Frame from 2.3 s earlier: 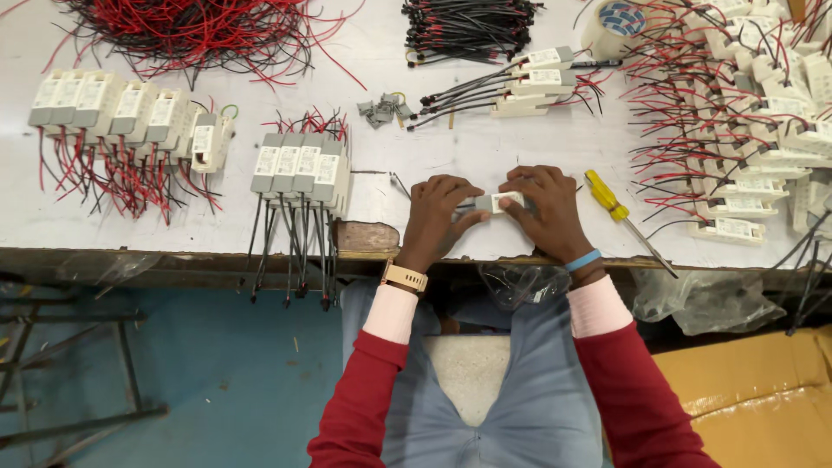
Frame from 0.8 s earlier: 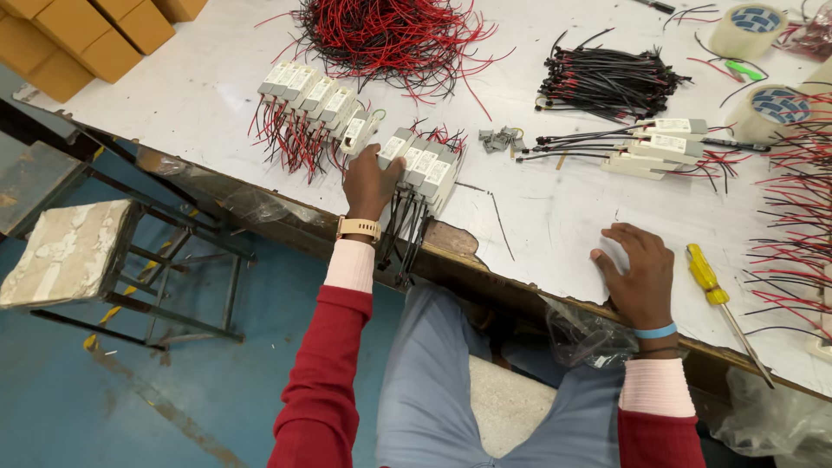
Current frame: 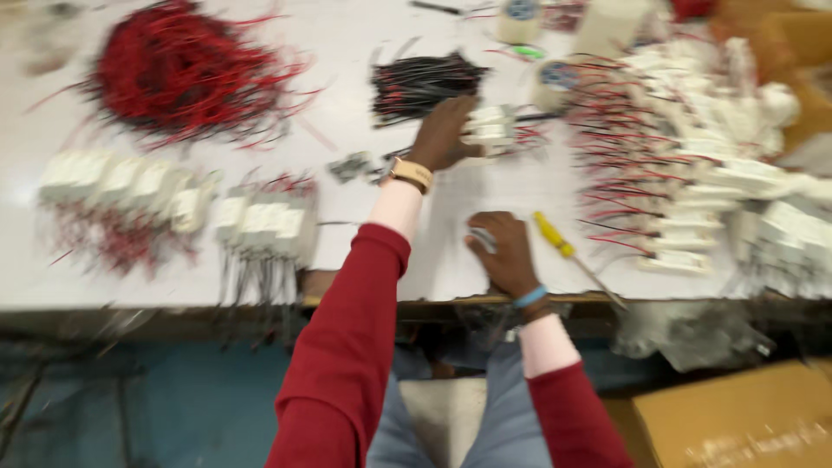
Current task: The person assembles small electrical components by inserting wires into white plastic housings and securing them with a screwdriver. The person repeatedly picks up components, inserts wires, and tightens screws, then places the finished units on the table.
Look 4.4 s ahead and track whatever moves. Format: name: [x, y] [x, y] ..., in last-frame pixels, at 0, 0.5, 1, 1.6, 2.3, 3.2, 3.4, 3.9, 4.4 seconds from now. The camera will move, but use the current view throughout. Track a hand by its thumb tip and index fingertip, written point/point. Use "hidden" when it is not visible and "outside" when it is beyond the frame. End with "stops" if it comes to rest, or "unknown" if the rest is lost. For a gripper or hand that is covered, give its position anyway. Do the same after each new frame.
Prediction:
white LED driver module with wires: [489, 127] [461, 175] [425, 221] [427, 226] [422, 225] hidden hidden hidden hidden
white LED driver module with wires: [487, 138] [450, 192] [426, 240] [426, 242] [423, 239] hidden hidden [427, 243] [427, 243]
small gray plastic end cap: hidden hidden hidden hidden [361, 187] [412, 224] [413, 217] [413, 225] [415, 225]
left hand: [482, 151]/[473, 98] [458, 211]/[447, 163] [422, 221]/[413, 189] [356, 174]/[347, 166] [363, 183]/[365, 170] [403, 221]/[414, 218] [401, 223]/[409, 215] [395, 234]/[397, 230] [395, 236]/[395, 229]
right hand: [466, 239]/[470, 225] [480, 215]/[486, 200] [436, 246]/[439, 216] [425, 256]/[433, 228] [424, 254]/[431, 225] [415, 224]/[415, 207] [414, 231]/[408, 204] [419, 239]/[405, 218] [420, 236]/[410, 217]

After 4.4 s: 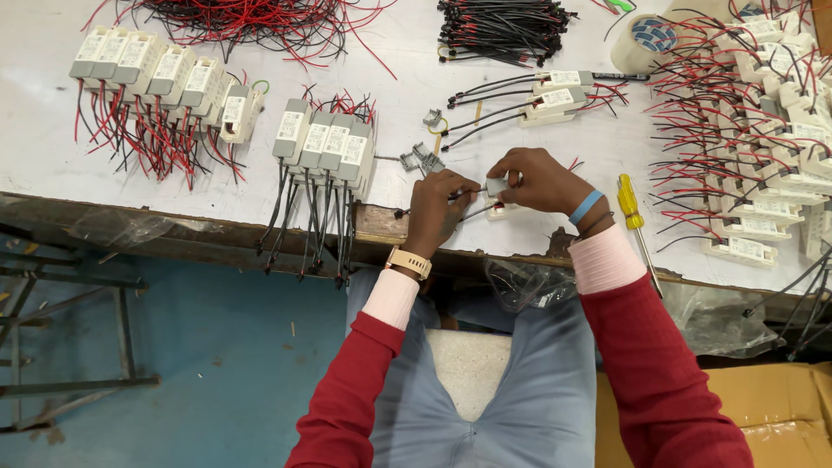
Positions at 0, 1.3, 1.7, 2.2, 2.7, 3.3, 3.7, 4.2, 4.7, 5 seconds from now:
white LED driver module with wires: hidden [516, 189] [510, 188] [513, 189] [500, 183] [341, 97] [297, 115] [324, 134] stops
white LED driver module with wires: [510, 209] [510, 209] [510, 209] [510, 209] [522, 209] stops
small gray plastic end cap: [495, 187] [495, 191] [495, 189] [493, 190] [480, 187] [339, 123] [330, 137] [319, 154] stops
small gray plastic end cap: hidden hidden hidden hidden hidden hidden hidden hidden [466, 170] [526, 194]
left hand: [475, 195]/[478, 188] [474, 202]/[469, 197] [475, 202]/[469, 197] [486, 201]/[483, 178] [490, 197]/[474, 188] [363, 125]/[332, 133] [333, 139]/[284, 116] [425, 158]/[427, 141] [471, 170]/[474, 165] [518, 185]/[517, 169]
right hand: [500, 200]/[491, 178] [490, 40]/[502, 35] [461, 102]/[466, 86] [506, 216]/[517, 183] [528, 220]/[531, 210] [533, 217]/[535, 204] [530, 218]/[532, 205] [531, 222]/[534, 208] [531, 214]/[536, 194] [528, 204]/[532, 179]

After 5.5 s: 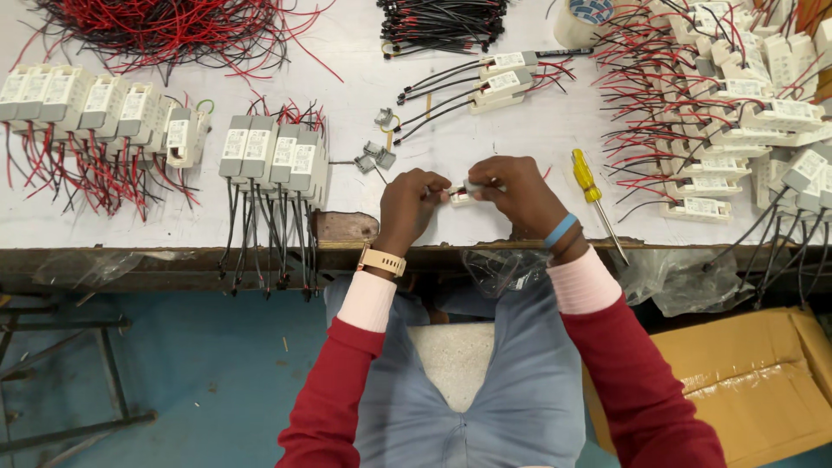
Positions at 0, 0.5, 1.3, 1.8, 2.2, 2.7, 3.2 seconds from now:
white LED driver module with wires: [473, 195] hidden hidden [496, 192] [502, 190] [504, 192] [466, 185]
small gray plastic end cap: [473, 187] [480, 179] [490, 182] [481, 191] [483, 190] [483, 193] [448, 190]
left hand: [446, 195]/[447, 186] [465, 184]/[472, 170] [474, 192]/[470, 183] [452, 197]/[455, 189] [451, 200]/[453, 195] [456, 203]/[458, 193] [457, 204]/[444, 180]
right hand: [473, 198]/[468, 180] [475, 195]/[475, 173] [484, 196]/[478, 167] [442, 98]/[446, 70] [478, 49]/[483, 48] [478, 95]/[482, 90] [462, 206]/[464, 170]

